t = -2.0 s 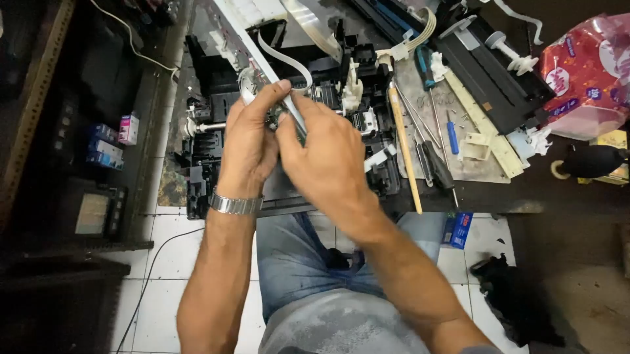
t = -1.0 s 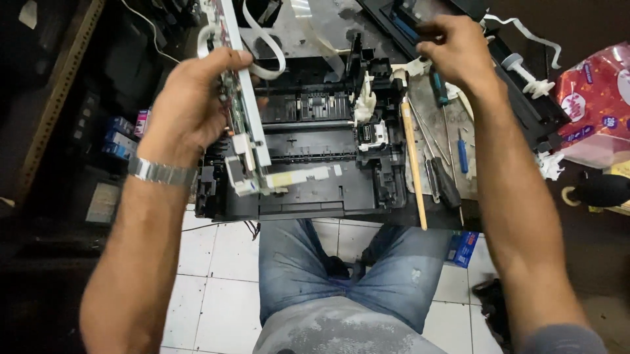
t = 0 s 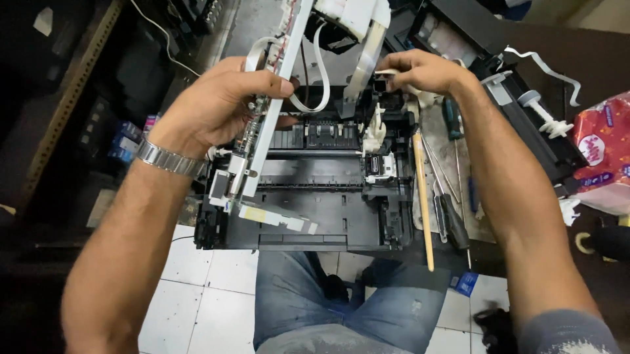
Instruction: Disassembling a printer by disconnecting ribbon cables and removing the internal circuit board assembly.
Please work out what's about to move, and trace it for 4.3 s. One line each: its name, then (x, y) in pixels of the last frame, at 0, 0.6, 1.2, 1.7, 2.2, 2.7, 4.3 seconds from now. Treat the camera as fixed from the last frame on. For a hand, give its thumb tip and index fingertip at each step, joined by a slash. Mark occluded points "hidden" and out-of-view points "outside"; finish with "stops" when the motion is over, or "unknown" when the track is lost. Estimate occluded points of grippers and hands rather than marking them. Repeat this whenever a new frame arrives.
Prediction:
metal printer carriage rail assembly with circuit board: (285, 49) (264, 56) (347, 117) (337, 162) (346, 160) (343, 162) (312, 121)
beige ink tube ribbon: (386, 74) (376, 67) (459, 152) (441, 178) (433, 183) stops
left hand: (293, 89)/(283, 86) (272, 85)/(260, 89) (331, 164)/(322, 140) (293, 192)/(309, 173) (297, 187)/(311, 168) (293, 186)/(304, 165) unknown
right hand: (389, 88)/(377, 78) (392, 57)/(371, 52) (474, 147)/(449, 143) (460, 188)/(434, 175) (509, 181)/(526, 173) (401, 187)/(415, 157) (324, 118)/(329, 103)

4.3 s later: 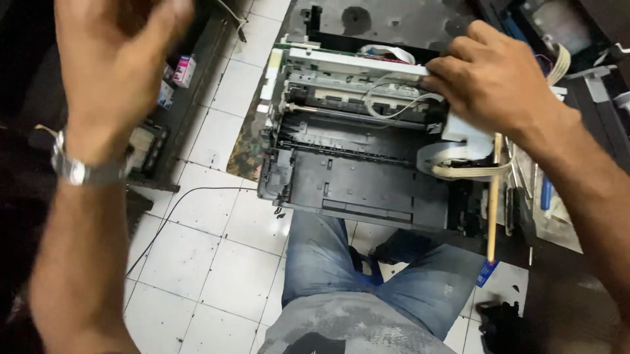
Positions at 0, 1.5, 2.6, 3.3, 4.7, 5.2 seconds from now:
metal printer carriage rail assembly with circuit board: (408, 84) (401, 81) (407, 79) (410, 67) (404, 79) (402, 79)
right hand: (425, 82)/(433, 65) (411, 79)/(425, 69) (416, 74)/(429, 64) (421, 63)/(433, 51) (412, 79)/(424, 64) (411, 78)/(422, 64)

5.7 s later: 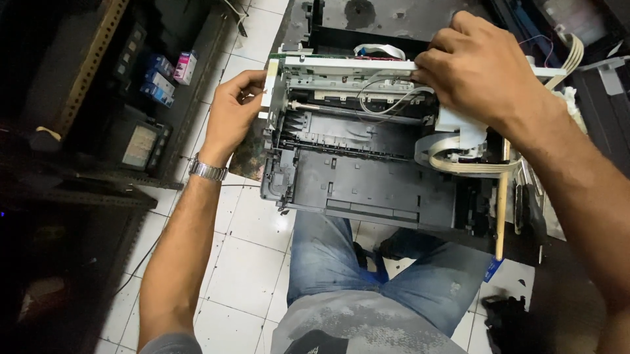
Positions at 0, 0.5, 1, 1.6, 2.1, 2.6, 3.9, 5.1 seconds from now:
metal printer carriage rail assembly with circuit board: (406, 79) (404, 81) (401, 79) (409, 73) (397, 88) (396, 94) (396, 98) (400, 93)
left hand: (274, 92)/(274, 76) (272, 91)/(273, 74) (267, 89)/(269, 73) (266, 84)/(266, 69) (271, 94)/(271, 79) (272, 100)/(273, 83) (418, 102)/(411, 74) (479, 99)/(481, 88)
right hand: (413, 73)/(425, 63) (411, 78)/(422, 63) (409, 75)/(418, 61) (414, 70)/(422, 56) (410, 90)/(418, 76) (410, 96)/(416, 80) (517, 135)/(526, 112) (508, 150)/(496, 140)

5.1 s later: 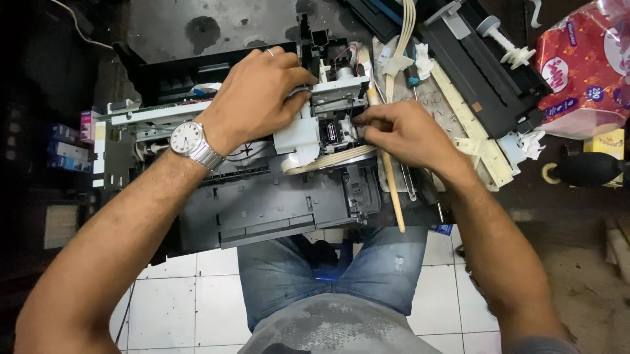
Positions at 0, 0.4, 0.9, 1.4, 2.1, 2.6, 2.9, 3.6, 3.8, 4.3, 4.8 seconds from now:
left hand: (309, 95)/(312, 82) (305, 95)/(307, 85) (306, 94)/(311, 86) (307, 94)/(310, 87) (309, 94)/(313, 85) (327, 120)/(304, 63) (303, 126)/(302, 81) (324, 94)/(325, 86) (323, 95)/(324, 84) (320, 93)/(319, 88) (321, 91)/(320, 88)
right hand: (365, 132)/(355, 123) (362, 112)/(363, 112) (356, 117)/(347, 118) (375, 102)/(378, 98) (366, 89)/(367, 78) stops

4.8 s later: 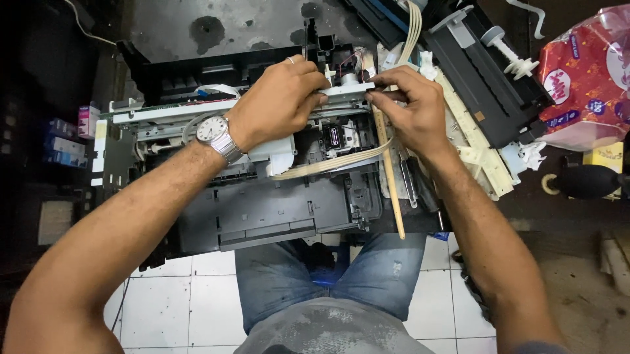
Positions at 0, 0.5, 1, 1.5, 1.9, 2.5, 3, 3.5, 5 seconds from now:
left hand: (325, 95)/(324, 91) (330, 99)/(326, 89) (356, 91)/(351, 84) (355, 92)/(348, 85) (353, 89)/(344, 82) (354, 92)/(347, 83) (353, 89)/(344, 80) (351, 85)/(344, 82) (354, 93)/(347, 86)
right hand: (369, 95)/(371, 80) (365, 100)/(370, 82) (368, 98)/(371, 85) (369, 96)/(372, 84) (368, 96)/(370, 82) (370, 100)/(372, 85) (372, 96)/(380, 85) (361, 88)/(372, 100) (372, 103)/(372, 89)

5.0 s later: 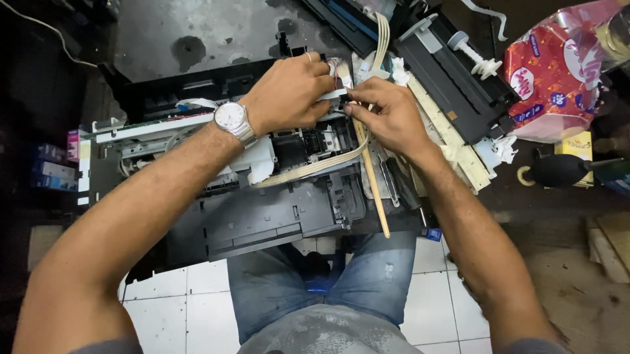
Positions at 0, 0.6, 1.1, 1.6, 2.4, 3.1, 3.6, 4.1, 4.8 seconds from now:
metal printer carriage rail assembly with circuit board: (217, 124) (217, 124) (216, 123) (217, 125) (217, 125) (236, 123) (228, 126) stops
left hand: (328, 100)/(321, 94) (332, 102)/(320, 96) (333, 104)/(324, 94) (330, 101)/(322, 92) (321, 100)/(317, 95) (49, 196)/(27, 182) (81, 185)/(82, 175) (75, 186)/(86, 178) (88, 180)/(92, 180)
right hand: (345, 108)/(345, 95) (352, 104)/(344, 92) (347, 104)/(344, 94) (345, 100)/(342, 88) (346, 99)/(338, 91) (346, 110)/(347, 89) (362, 94)/(361, 84) (362, 93)/(361, 80) (358, 84)/(365, 85)

